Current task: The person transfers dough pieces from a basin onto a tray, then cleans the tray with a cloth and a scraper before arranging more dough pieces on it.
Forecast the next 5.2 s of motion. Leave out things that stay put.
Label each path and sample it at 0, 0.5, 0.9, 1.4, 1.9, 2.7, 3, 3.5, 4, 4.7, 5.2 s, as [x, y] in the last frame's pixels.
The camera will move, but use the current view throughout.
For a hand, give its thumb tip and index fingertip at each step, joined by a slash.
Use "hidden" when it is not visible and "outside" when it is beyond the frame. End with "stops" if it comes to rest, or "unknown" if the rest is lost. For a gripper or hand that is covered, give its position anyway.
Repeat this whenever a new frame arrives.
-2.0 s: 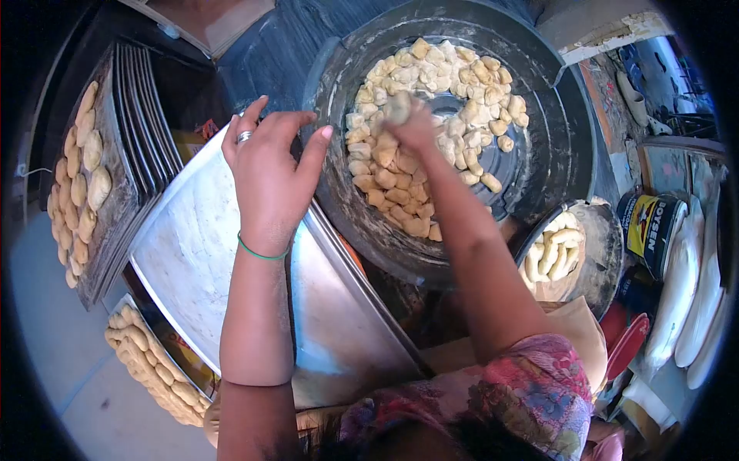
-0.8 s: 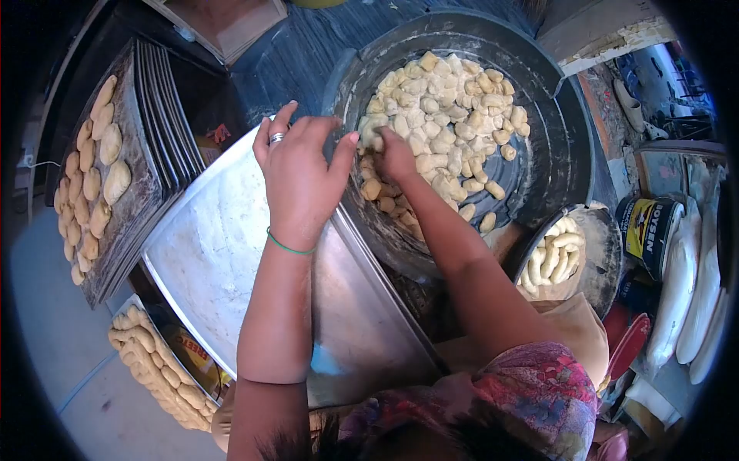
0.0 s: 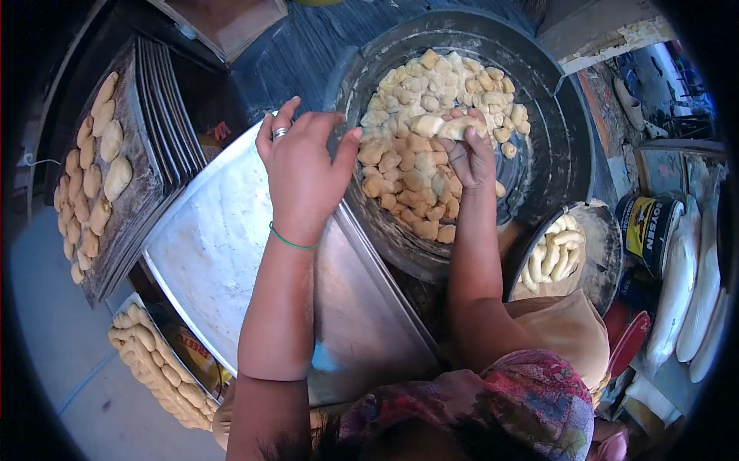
right hand: [468, 125]/[465, 111] [414, 151]/[423, 134] [406, 118]/[393, 113] [447, 110]/[438, 112] [415, 167]/[423, 133] [422, 127]/[449, 115] [443, 108]/[445, 114] [417, 96]/[416, 109] [391, 117]/[402, 123] [390, 213]/[390, 179] [392, 190]/[408, 171]

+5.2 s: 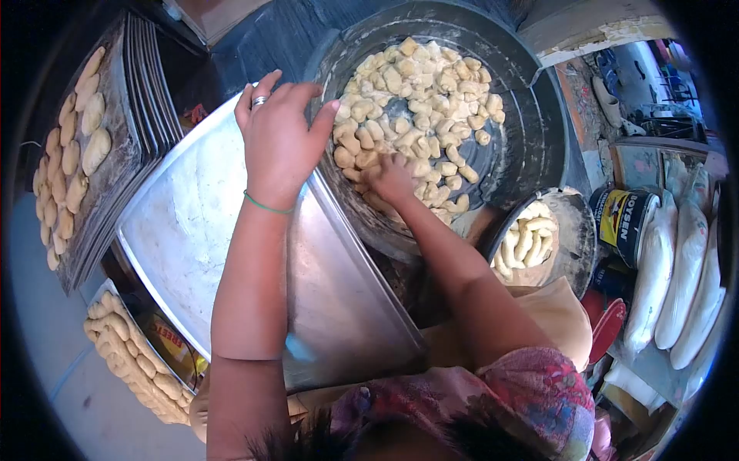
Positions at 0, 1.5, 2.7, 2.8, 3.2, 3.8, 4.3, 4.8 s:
silver baking tray: [261, 254] [259, 252] [263, 252] [261, 250] [259, 249] [255, 242] [260, 261] [256, 273]
large handful of dough pieces: hidden hidden hidden hidden [375, 152] [404, 124] [399, 244] [272, 339]
left hand: [331, 104]/[316, 92] [333, 103]/[316, 94] [339, 105]/[320, 95] [338, 104]/[319, 93] [336, 104]/[319, 94] [331, 105]/[314, 93] [313, 93]/[310, 86] [225, 307]/[192, 282]
right hand: [366, 172]/[382, 154] [359, 127]/[384, 105] [374, 173]/[370, 139] [375, 173]/[370, 142] [377, 167]/[380, 136] [394, 143]/[414, 122] [373, 244]/[350, 158] [289, 354]/[262, 299]

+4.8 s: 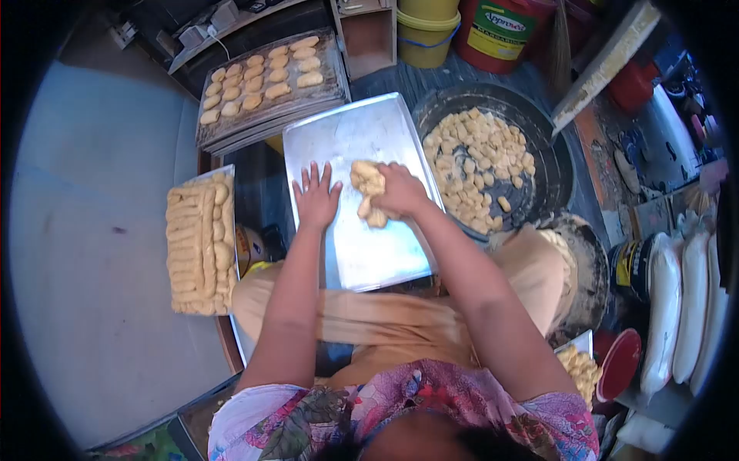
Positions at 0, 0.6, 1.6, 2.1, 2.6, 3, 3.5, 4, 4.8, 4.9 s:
large handful of dough pieces: [371, 191] [366, 215] stops
oval dough piece: hidden hidden hidden hidden [290, 146] [293, 141] [310, 136] stops
round dough piece: hidden hidden [325, 179] [307, 136] [324, 130] [326, 126] hidden hidden [327, 128] [327, 128]
oblong dough piece: hidden hidden hidden hidden [358, 151] [352, 127] [357, 126] [355, 117] stops
round dough piece: hidden hidden hidden hidden [384, 177] [381, 176] [383, 111] stops
left hand: [339, 185]/[327, 165] [364, 248]/[359, 234] [334, 178]/[332, 169] [311, 140]/[307, 131] [325, 136]/[317, 131] [326, 131]/[323, 121] [356, 142]/[356, 130] [357, 128]/[358, 119] [347, 207]/[336, 186] [347, 205]/[337, 183]
right hand: [376, 205]/[378, 168] [421, 191]/[424, 173] [359, 184]/[352, 164] [322, 123]/[324, 101] [358, 141]/[358, 132] [378, 179]/[369, 164] [385, 117]/[387, 100] [383, 119]/[378, 105] [358, 149]/[359, 131] [357, 132]/[361, 113]

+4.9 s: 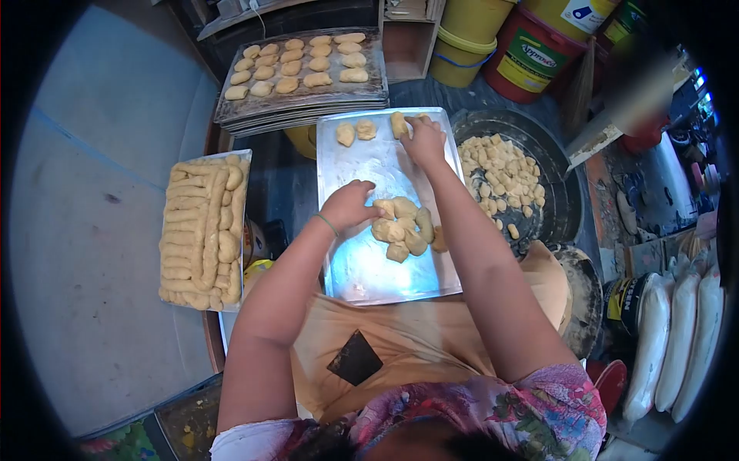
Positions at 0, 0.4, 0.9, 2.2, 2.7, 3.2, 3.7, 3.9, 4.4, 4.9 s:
round dough piece: hidden [373, 183] [342, 156] [346, 161] stops
long dough piece: hidden hidden [426, 223] [384, 159] [403, 159] stops
round dough piece: [439, 239] [439, 239] [439, 239] [439, 239] [439, 239] [425, 153] stops
lumpy dough piece: hidden hidden hidden hidden hidden [382, 229] [363, 207] [366, 207] [359, 199] hidden
plump dough piece: hidden hidden hidden hidden hidden hidden hidden hidden [398, 223] [416, 233]
left hand: [381, 212]/[372, 188] [370, 185]/[371, 174] [341, 166]/[338, 145] [377, 172]/[382, 165] [396, 183]/[402, 163] [394, 221]/[390, 206] [361, 203]/[353, 195] [362, 217]/[371, 195] [360, 205]/[351, 191] [381, 213]/[385, 194]
right hand: [399, 138]/[405, 120] [376, 129]/[380, 113] [397, 123]/[403, 101] [417, 210]/[416, 197] [435, 196]/[443, 188] [428, 169]/[436, 152] [420, 155]/[424, 138] [421, 163]/[420, 142] [398, 230]/[394, 210] [420, 237]/[417, 221]

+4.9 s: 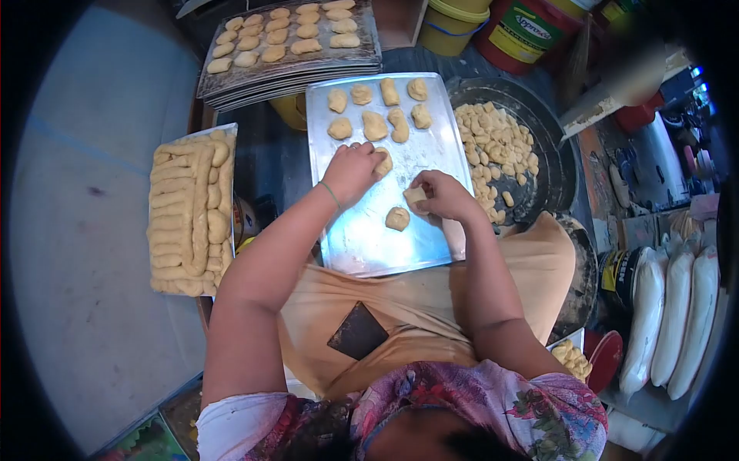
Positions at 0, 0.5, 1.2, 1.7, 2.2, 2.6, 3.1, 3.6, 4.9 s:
small handful of dough pieces: hidden hidden hidden hidden hidden [464, 176] [501, 169] [431, 217] hidden
plump dough piece: [416, 199] [405, 164] stops
round dough piece: [397, 219] [395, 220] [438, 151] [430, 150] stops
left hand: [379, 180]/[382, 160] [389, 171]/[386, 158] [413, 174]/[418, 158] [414, 189]/[426, 160] [424, 219]/[426, 184] [405, 208]/[411, 176] [390, 215]/[391, 181] [377, 246]/[369, 225] [387, 235]/[379, 220]
right hand: [421, 204]/[417, 188] [396, 237]/[391, 220] [439, 154]/[445, 138] [434, 156]/[437, 133] [457, 189]/[468, 161] [455, 186]/[460, 175] [494, 163]/[498, 160] [424, 214]/[426, 196] [412, 206]/[419, 191]

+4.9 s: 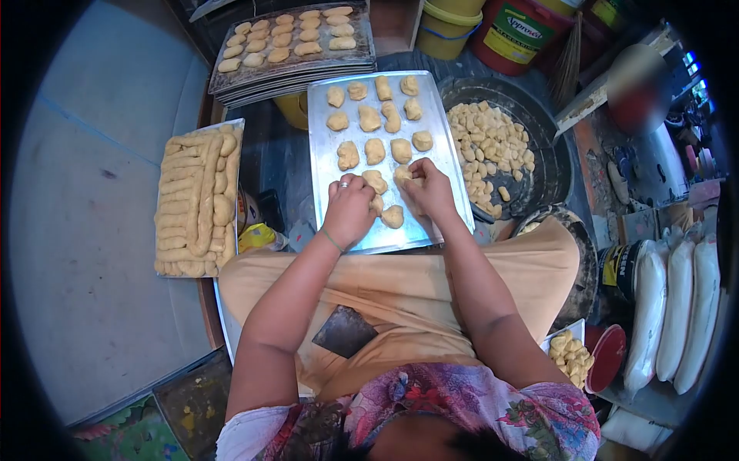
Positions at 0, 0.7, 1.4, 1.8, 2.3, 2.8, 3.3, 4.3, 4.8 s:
small dough piece: hidden hidden hidden [369, 218] [369, 218] [358, 225] [358, 231] stops
round dough piece: [393, 217] [393, 217] [393, 217] [393, 217] [393, 217] [391, 224] [387, 230] stops
left hand: [378, 213]/[371, 200] [386, 194]/[391, 181] [384, 195]/[383, 184] [359, 198]/[356, 178] [355, 191]/[348, 175] [365, 230]/[360, 222] [347, 171]/[338, 151] [352, 164]/[338, 143] [354, 165]/[337, 144]
right hand: [402, 186]/[409, 173] [435, 177]/[445, 158] [406, 182]/[409, 171] [415, 184]/[415, 180] [382, 197]/[384, 188] [387, 226]/[392, 213] [383, 164]/[375, 146] [421, 151]/[422, 134] [400, 123]/[392, 112]

